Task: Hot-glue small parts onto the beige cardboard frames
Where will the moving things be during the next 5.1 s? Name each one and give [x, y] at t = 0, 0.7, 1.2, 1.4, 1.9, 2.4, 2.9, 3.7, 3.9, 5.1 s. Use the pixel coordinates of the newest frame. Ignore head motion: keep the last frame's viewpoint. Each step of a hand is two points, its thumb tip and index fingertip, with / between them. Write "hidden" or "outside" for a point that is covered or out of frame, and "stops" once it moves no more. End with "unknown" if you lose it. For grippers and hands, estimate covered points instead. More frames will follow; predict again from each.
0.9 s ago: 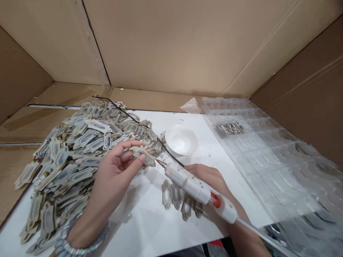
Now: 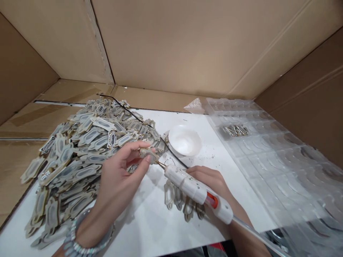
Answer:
white hot glue gun: [195, 190] [195, 190] [197, 189] [197, 188] [207, 180] [199, 187] [197, 188] [197, 187] [197, 187] [218, 169]
beige cardboard frame: [148, 155] [150, 156] [150, 156] [150, 155] [154, 160] [158, 165] [158, 167] [158, 167] [158, 167] [148, 146]
left hand: [153, 155]/[148, 146] [154, 156]/[150, 148] [153, 156]/[149, 147] [153, 156]/[148, 147] [158, 156]/[147, 138] [162, 163]/[151, 141] [162, 165]/[151, 142] [162, 165]/[153, 141] [160, 166]/[152, 141] [156, 175]/[170, 172]
right hand: [188, 183]/[185, 188] [189, 182]/[188, 189] [190, 182]/[188, 190] [191, 181]/[188, 188] [200, 177]/[197, 183] [195, 185]/[196, 193] [193, 185]/[191, 192] [193, 185]/[191, 192] [193, 183]/[192, 192] [204, 166]/[212, 178]

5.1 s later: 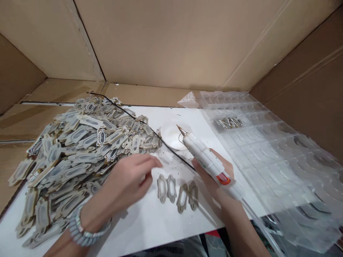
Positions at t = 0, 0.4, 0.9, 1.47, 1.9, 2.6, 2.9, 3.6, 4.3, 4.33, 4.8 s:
white hot glue gun: [208, 161] [210, 160] [208, 159] [206, 168] [192, 183] [187, 181] [188, 181] [190, 181] [195, 170] [197, 168] [200, 166]
beige cardboard frame: [162, 188] [166, 189] [167, 186] [144, 156] [146, 150] [145, 150] [145, 150] [145, 150] [151, 153] [153, 155] [173, 178]
left hand: [147, 170]/[161, 167] [156, 189]/[178, 171] [159, 188]/[164, 181] [146, 162]/[152, 161] [141, 157]/[145, 158] [142, 159]/[145, 160] [142, 159]/[145, 160] [141, 158]/[145, 158] [146, 161]/[150, 163] [147, 162]/[151, 163] [166, 186]/[160, 177]
right hand: [195, 160]/[202, 170] [196, 160]/[204, 169] [197, 160]/[203, 169] [195, 165]/[198, 175] [185, 174]/[183, 178] [186, 172]/[185, 181] [184, 174]/[184, 181] [187, 174]/[184, 180] [194, 168]/[190, 174] [193, 167]/[190, 172] [178, 181]/[179, 171]

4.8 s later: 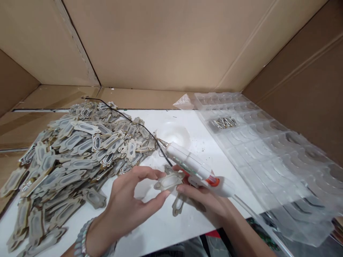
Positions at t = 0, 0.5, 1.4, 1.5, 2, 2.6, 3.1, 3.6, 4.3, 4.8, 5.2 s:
white hot glue gun: [195, 168] [198, 171] [199, 190] [197, 189] [194, 185] [193, 185] [193, 184] [193, 183] [199, 170] [202, 168] [203, 165]
beige cardboard frame: [169, 181] [171, 190] [128, 163] [128, 164] [128, 168] [131, 168] [130, 168] [127, 165] [125, 161] [119, 147] [121, 146]
left hand: [163, 189]/[156, 181] [167, 176]/[176, 184] [138, 169]/[131, 151] [139, 170]/[132, 153] [139, 172]/[134, 161] [138, 172]/[135, 161] [139, 171]/[133, 161] [137, 168]/[128, 157] [129, 162]/[120, 159] [121, 147]/[111, 124] [162, 182]/[174, 169]
right hand: [174, 184]/[176, 173] [178, 194]/[179, 199] [179, 195]/[188, 199] [177, 198]/[186, 202] [174, 187]/[189, 193] [175, 185]/[192, 193] [173, 184]/[192, 193] [174, 184]/[190, 192] [181, 168]/[194, 180] [183, 168]/[195, 179] [184, 165]/[189, 173]

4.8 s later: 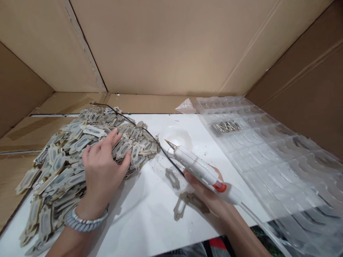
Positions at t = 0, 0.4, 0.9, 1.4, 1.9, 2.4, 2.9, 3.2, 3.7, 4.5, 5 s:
white hot glue gun: [203, 171] [204, 168] [205, 168] [187, 182] [181, 182] [181, 181] [181, 181] [183, 180] [197, 167] [195, 169] [188, 190]
beige cardboard frame: [173, 178] [173, 179] [165, 172] [143, 155] [142, 158] [141, 157] [141, 158] [142, 156] [166, 173] [169, 175] [146, 165]
left hand: [125, 149]/[117, 128] [164, 185]/[176, 171] [157, 175]/[163, 169] [138, 161]/[144, 160] [139, 162]/[144, 162] [139, 162]/[146, 163] [138, 161]/[144, 162] [137, 161]/[142, 162] [159, 179]/[162, 178] [169, 182]/[163, 169] [144, 156]/[152, 155]
right hand: [184, 170]/[197, 182] [185, 167]/[190, 176] [186, 168]/[194, 179] [183, 179]/[188, 190] [182, 182]/[183, 187] [183, 182]/[186, 189] [183, 181]/[186, 188] [185, 181]/[187, 187] [177, 177]/[190, 182] [175, 180]/[182, 179] [174, 186]/[176, 191]

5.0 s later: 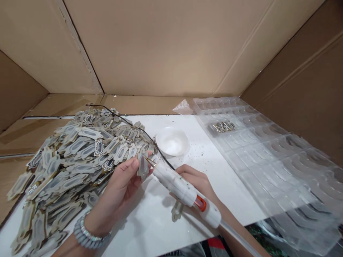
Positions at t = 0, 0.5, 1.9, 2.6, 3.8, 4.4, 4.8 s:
white hot glue gun: [185, 191] [183, 190] [187, 186] [195, 173] [197, 167] [192, 185] [186, 184]
beige cardboard frame: [143, 167] [141, 168] [142, 168] [121, 147] hidden hidden hidden
beige cardboard frame: [177, 210] [177, 210] [177, 210] [177, 210] [177, 188] [141, 157] [141, 157]
left hand: [141, 158]/[149, 156] [141, 158]/[147, 157] [140, 162]/[145, 159] [127, 152]/[122, 139] [167, 187]/[176, 176] [136, 165]/[128, 159] [136, 165]/[129, 157]
right hand: [172, 187]/[173, 192] [172, 185]/[174, 191] [182, 186]/[183, 194] [180, 172]/[189, 181] [182, 167]/[185, 174] [182, 179]/[185, 190] [183, 181]/[180, 187]

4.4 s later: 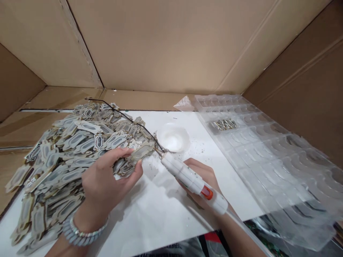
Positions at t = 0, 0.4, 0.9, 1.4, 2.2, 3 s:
white hot glue gun: [192, 181] [186, 180] [183, 178] stops
left hand: [136, 160]/[128, 154] [136, 160]/[129, 152] [135, 159]/[128, 160] [135, 159]/[126, 170] [136, 160]/[126, 166] [135, 159]/[126, 163]

